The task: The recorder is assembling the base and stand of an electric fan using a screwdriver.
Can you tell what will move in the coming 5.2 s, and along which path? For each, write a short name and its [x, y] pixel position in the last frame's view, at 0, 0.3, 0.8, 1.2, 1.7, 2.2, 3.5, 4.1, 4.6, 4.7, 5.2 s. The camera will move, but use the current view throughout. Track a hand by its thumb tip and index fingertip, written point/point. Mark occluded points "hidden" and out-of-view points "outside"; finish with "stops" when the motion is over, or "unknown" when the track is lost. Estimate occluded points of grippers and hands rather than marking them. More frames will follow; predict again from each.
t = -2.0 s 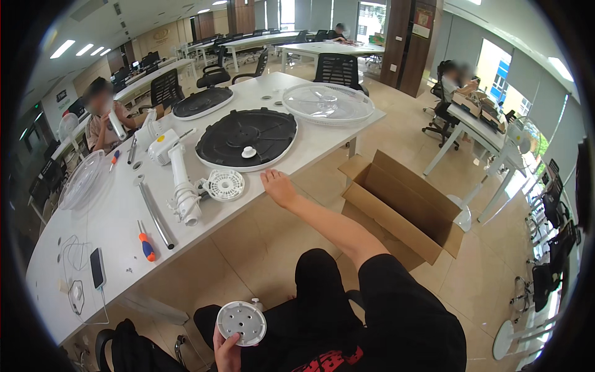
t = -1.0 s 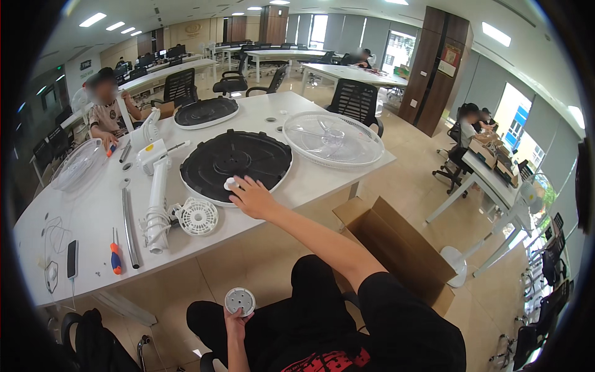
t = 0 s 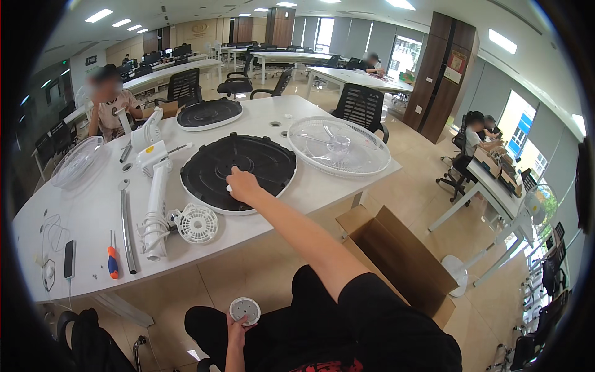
black and white fan base: [238, 170] [238, 170] [238, 170] [238, 170] [236, 166] [256, 139] [287, 324] [268, 317] [275, 312] [272, 315] [246, 336]
white round stand column with holed end: [244, 312] [246, 313] [254, 308] [252, 306] [255, 302] [260, 297] [245, 303] [245, 325] [241, 334] [239, 340] hidden
small white blade cap: [230, 188] [288, 179] [316, 176] hidden hidden hidden [298, 190] stops
left hand: [245, 316]/[234, 305] [247, 318]/[236, 307] [254, 313]/[245, 303] [254, 311]/[245, 301] [256, 308]/[246, 296] [253, 308]/[243, 296] [229, 300]/[241, 297] [228, 324]/[240, 321] [229, 337]/[237, 331] [229, 341]/[236, 334] unknown
right hand: [233, 189]/[232, 183] [279, 189]/[284, 175] [307, 184]/[314, 173] [298, 180]/[288, 178] [285, 158]/[278, 163] [285, 140]/[280, 131] [388, 271]/[367, 249] [339, 259]/[317, 246] [309, 253]/[293, 250] [300, 258]/[286, 256] [252, 285]/[241, 285]

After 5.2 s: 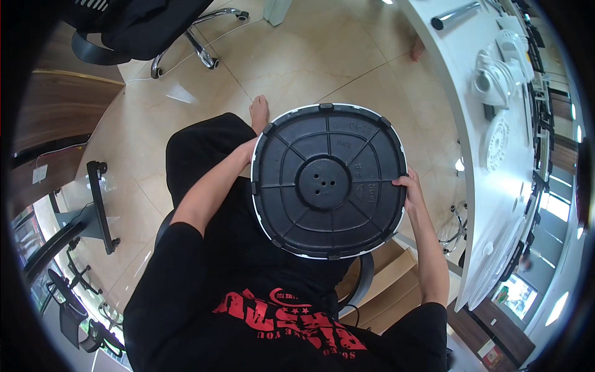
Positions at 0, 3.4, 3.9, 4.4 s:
black and white fan base: [328, 181] [305, 136] stops
right hand: [395, 183]/[390, 163] [369, 160]/[373, 149] [369, 154]/[371, 147] [364, 142]/[365, 136]

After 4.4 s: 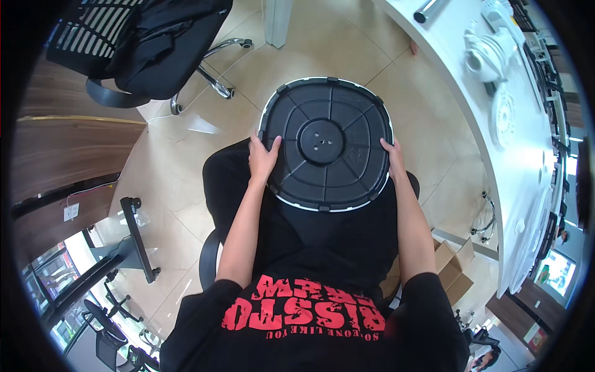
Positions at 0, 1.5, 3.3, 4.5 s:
left hand: [277, 135]/[255, 127] [274, 106]/[269, 101] [274, 169]/[272, 170] [265, 138]/[254, 130]
right hand: [380, 139]/[380, 133] [384, 164]/[387, 162] [376, 146]/[392, 145] [369, 132]/[381, 119]

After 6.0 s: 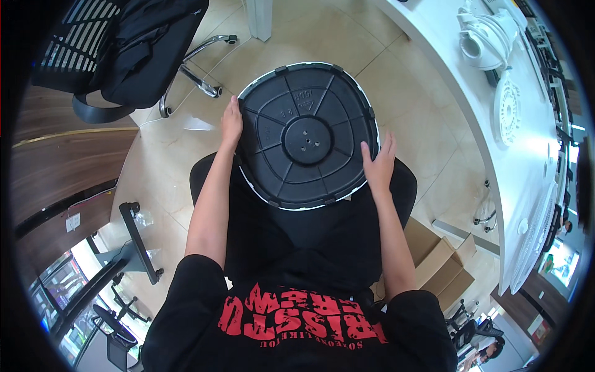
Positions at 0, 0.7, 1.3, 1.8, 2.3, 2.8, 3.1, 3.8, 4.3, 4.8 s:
left hand: [231, 98]/[233, 101] [223, 148]/[235, 144] [249, 195]/[264, 188] [230, 115]/[220, 109] [222, 119]/[225, 122] [221, 140]/[226, 143] [223, 136]/[222, 136] [308, 174]/[280, 136] stops
right hand: [358, 145]/[381, 130] [368, 129]/[379, 123] [365, 116]/[371, 116] [363, 114]/[366, 115] [353, 127]/[375, 116] [355, 125]/[372, 113] [356, 122]/[373, 111] [404, 127]/[418, 110] [492, 99]/[524, 90] [485, 81]/[514, 72]

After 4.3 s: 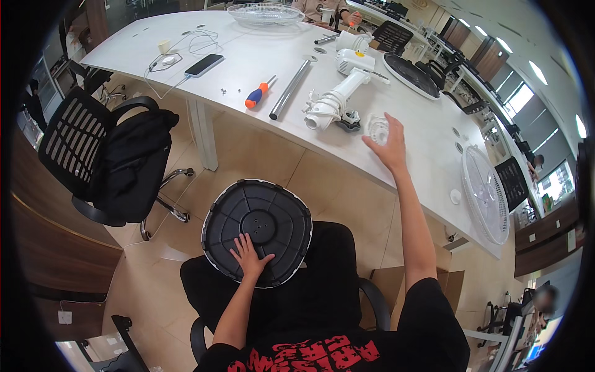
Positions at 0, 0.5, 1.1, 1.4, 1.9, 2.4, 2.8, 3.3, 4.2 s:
white slotted motor cover: [377, 130] [385, 143] [389, 141] [388, 138] [394, 143] stops
gray star-shaped screw knob: [351, 121] [351, 121] [351, 121] [351, 121] [355, 127] [278, 233] [265, 229] [273, 236] [274, 240]
right hand: [364, 140]/[386, 115] [357, 132]/[378, 110] [384, 122]/[400, 108] [380, 137]/[395, 121] [348, 133]/[356, 111] [284, 217]/[277, 221] [266, 222]/[262, 224] [275, 233]/[274, 230] [278, 237]/[274, 231]

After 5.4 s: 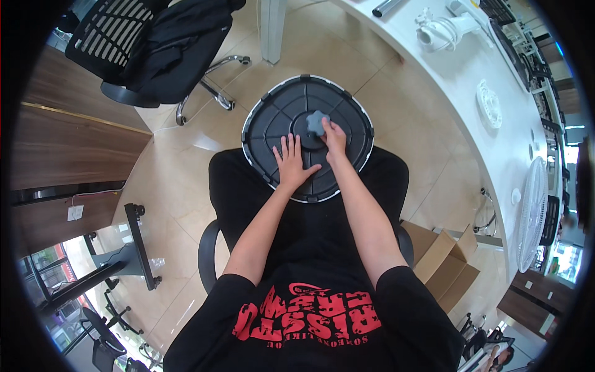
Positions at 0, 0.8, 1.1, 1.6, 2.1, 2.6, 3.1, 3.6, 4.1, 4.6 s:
right hand: [322, 118]/[322, 119] [316, 128]/[325, 123] [306, 140]/[320, 118] [310, 138]/[327, 121] [316, 143]/[325, 126] [320, 144]/[326, 129] [320, 147]/[327, 132] stops

